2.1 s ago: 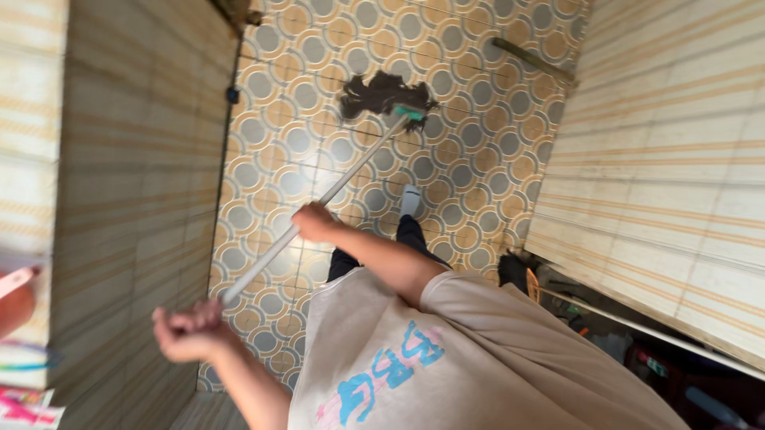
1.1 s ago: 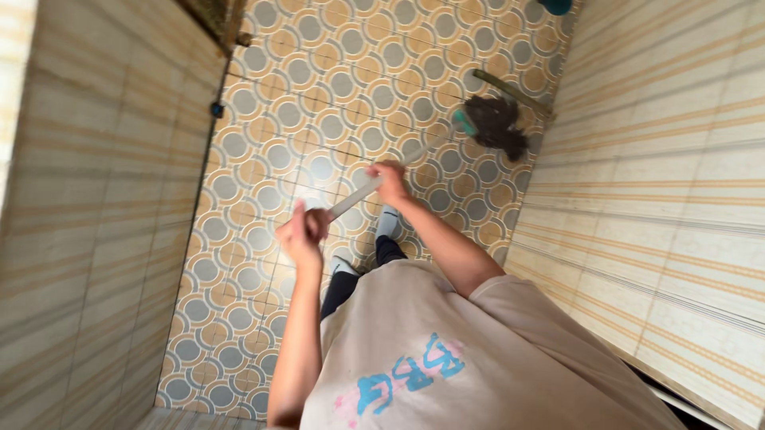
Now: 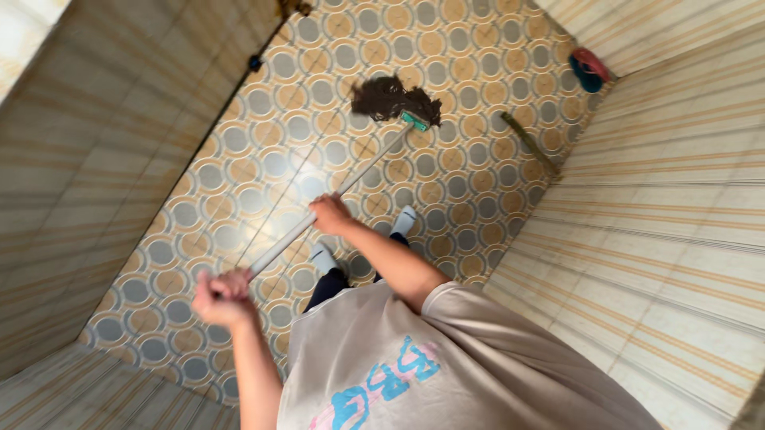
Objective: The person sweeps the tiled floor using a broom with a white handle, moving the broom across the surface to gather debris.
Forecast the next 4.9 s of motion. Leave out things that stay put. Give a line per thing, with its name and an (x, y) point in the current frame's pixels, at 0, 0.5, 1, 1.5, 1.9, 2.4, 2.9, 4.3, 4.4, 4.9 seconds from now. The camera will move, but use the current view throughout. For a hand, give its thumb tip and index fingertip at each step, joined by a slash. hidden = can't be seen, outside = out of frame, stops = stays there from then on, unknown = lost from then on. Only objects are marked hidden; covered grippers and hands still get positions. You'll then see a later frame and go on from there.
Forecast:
string mop with white handle: (362, 171) (474, 112) (467, 101) (475, 74) (510, 45) (624, 65) (569, 53) (593, 62) (619, 68) (588, 64)
left hand: (199, 278)/(222, 300) (388, 167)/(405, 196) (368, 139)/(383, 173) (351, 113)/(372, 144) (400, 73)/(414, 106) (585, 3)/(574, 39) (521, 52)/(516, 91) (520, 66)/(525, 97) (564, 61)/(564, 92) (529, 78)/(540, 107)
right hand: (316, 222)/(314, 214) (425, 158)/(426, 147) (408, 141)/(413, 135) (419, 128)/(419, 124) (450, 102)/(441, 99) (560, 81)/(557, 86) (501, 85)/(507, 96) (527, 98)/(527, 90) (559, 96)/(556, 90) (524, 101)/(525, 99)

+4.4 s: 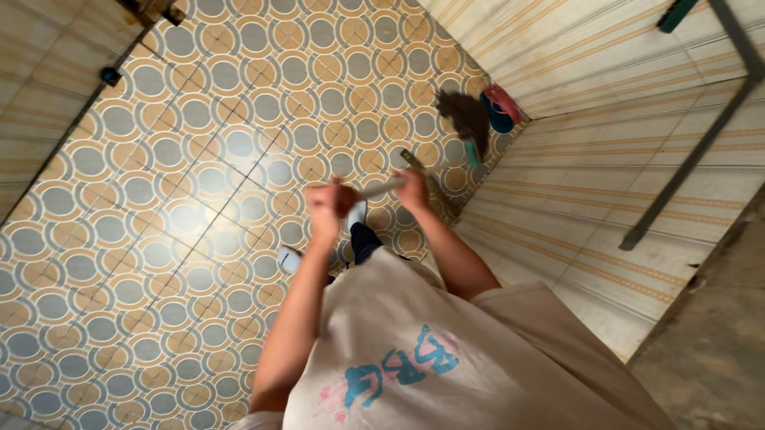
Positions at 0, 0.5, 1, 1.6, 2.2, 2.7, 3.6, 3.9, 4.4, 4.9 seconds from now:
string mop with white handle: (432, 173) (387, 172) (190, 295) (270, 223) (422, 125) (290, 192) (205, 290) (278, 179) (380, 84) (250, 175)
left hand: (331, 183)/(338, 213) (264, 214)/(280, 246) outside outside (348, 171)/(359, 204) (159, 338)/(194, 361) outside (144, 353)/(145, 338) (304, 134)/(329, 164) (128, 329)/(176, 350)
right hand: (396, 180)/(393, 173) (350, 185)/(352, 183) (195, 338)/(185, 341) (253, 275)/(249, 273) (396, 146)/(400, 144) (279, 224)/(270, 224) (217, 354)/(215, 356) (267, 228)/(257, 228) (359, 115)/(372, 117) (257, 209)/(255, 212)

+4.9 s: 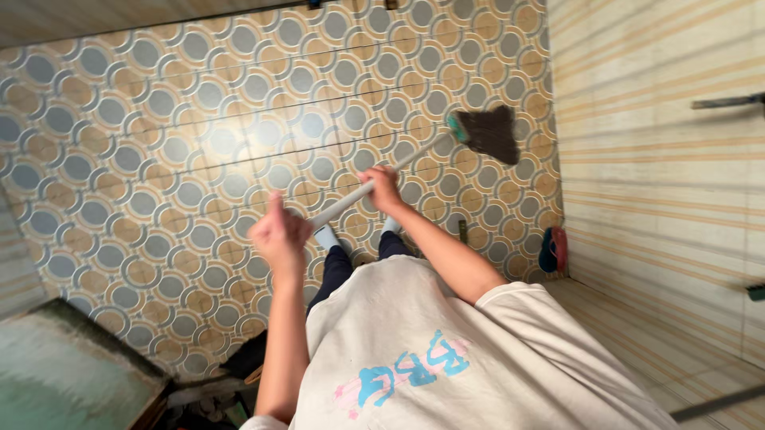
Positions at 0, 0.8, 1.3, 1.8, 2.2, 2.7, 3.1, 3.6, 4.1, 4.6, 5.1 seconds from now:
string mop with white handle: (409, 159) (227, 210) (437, 136) (514, 123) (401, 112) (215, 181) (283, 151) (480, 16) (500, 22) (320, 90) (220, 210)
left hand: (271, 197)/(282, 239) outside (314, 154)/(324, 173) (446, 129)/(440, 164) (279, 160)/(289, 204) (64, 371)/(124, 393) (124, 317)/(154, 343) (404, 47)/(409, 74) (424, 34)/(428, 70) (219, 182)/(260, 214) (189, 360)/(245, 365)
right hand: (366, 181)/(365, 182) (194, 279)/(206, 275) (390, 155)/(386, 147) (466, 136)/(473, 141) (357, 135)/(363, 142) (208, 245)/(220, 241) (261, 223)/(260, 219) (435, 58)/(441, 59) (451, 61)/(459, 69) (295, 136)/(305, 138) (239, 250)/(253, 238)

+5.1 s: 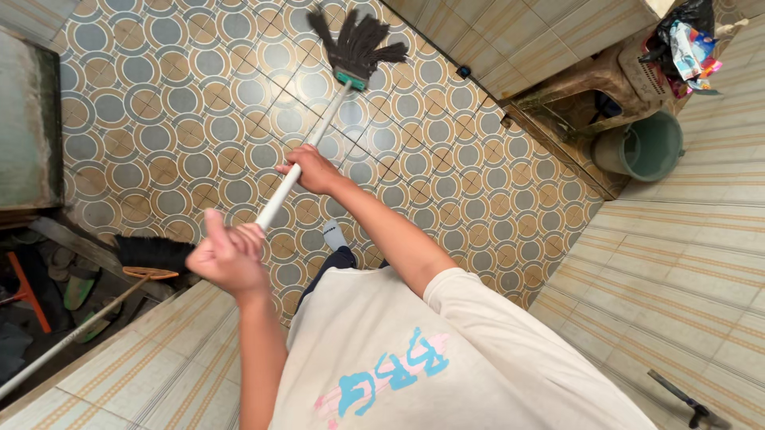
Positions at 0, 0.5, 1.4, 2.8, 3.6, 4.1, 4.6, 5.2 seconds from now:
string mop with white handle: (317, 134) (454, 183) (472, 194) (433, 187) outside outside (403, 37) outside
left hand: (206, 213)/(237, 259) (347, 142)/(346, 183) (395, 158)/(385, 195) (345, 122)/(350, 155) outside outside outside outside
right hand: (279, 170)/(295, 172) (400, 191)/(393, 181) (421, 185)/(424, 192) (397, 175)/(404, 183) (248, 21)/(267, 23) (271, 18)/(291, 26) (356, 72)/(364, 77) outside/(234, 3)

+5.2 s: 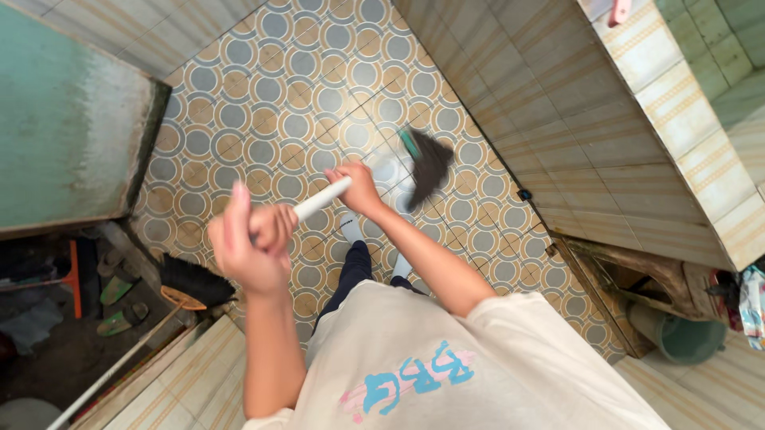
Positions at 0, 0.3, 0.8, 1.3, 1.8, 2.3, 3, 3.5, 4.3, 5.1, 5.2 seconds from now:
string mop with white handle: (372, 167) (309, 130) (382, 198) (508, 292) (508, 260) (380, 126) (434, 207) (410, 93) outside outside outside
left hand: (228, 192)/(247, 254) (257, 229)/(291, 267) (220, 243)/(232, 300) (456, 200)/(430, 231) (454, 204)/(431, 247) (316, 205)/(334, 248) (350, 92)/(338, 132) outside/(287, 4) outside outside outside
right hand: (327, 173)/(344, 187) (289, 168)/(307, 169) (322, 206)/(337, 211) (456, 259)/(456, 252) (461, 224)/(461, 236) (342, 149)/(361, 156) (403, 186)/(405, 189) (378, 85)/(382, 103) outside (341, 17)/(349, 38) outside/(317, 12)

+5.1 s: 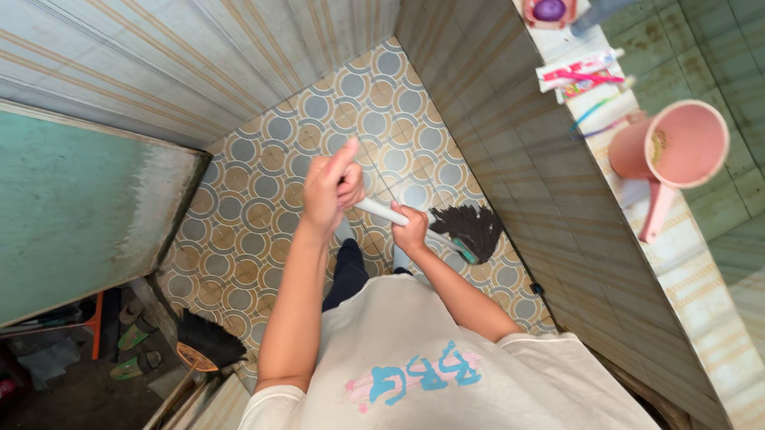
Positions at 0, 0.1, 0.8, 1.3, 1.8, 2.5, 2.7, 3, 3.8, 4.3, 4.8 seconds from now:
string mop with white handle: (433, 234) (408, 214) (306, 130) (424, 229) (420, 213) (308, 94) (284, 97) (188, 166) (194, 224) (323, 101) (329, 118)
left hand: (347, 142)/(333, 193) (299, 126)/(292, 184) (204, 187)/(243, 242) (292, 154)/(288, 212) (325, 132)/(317, 192) (256, 165)/(280, 190) (232, 167)/(254, 203) (90, 254)/(142, 277) outside (237, 175)/(262, 203) (246, 183)/(278, 210)
right hand: (392, 203)/(396, 218) (369, 187)/(372, 200) (279, 155)/(302, 167) (374, 216)/(371, 216) (385, 180)/(391, 201) (314, 123)/(330, 128) (292, 126)/(308, 132) (210, 185)/(213, 184) (217, 284)/(214, 283) (316, 133)/(332, 136) (323, 137)/(342, 139)

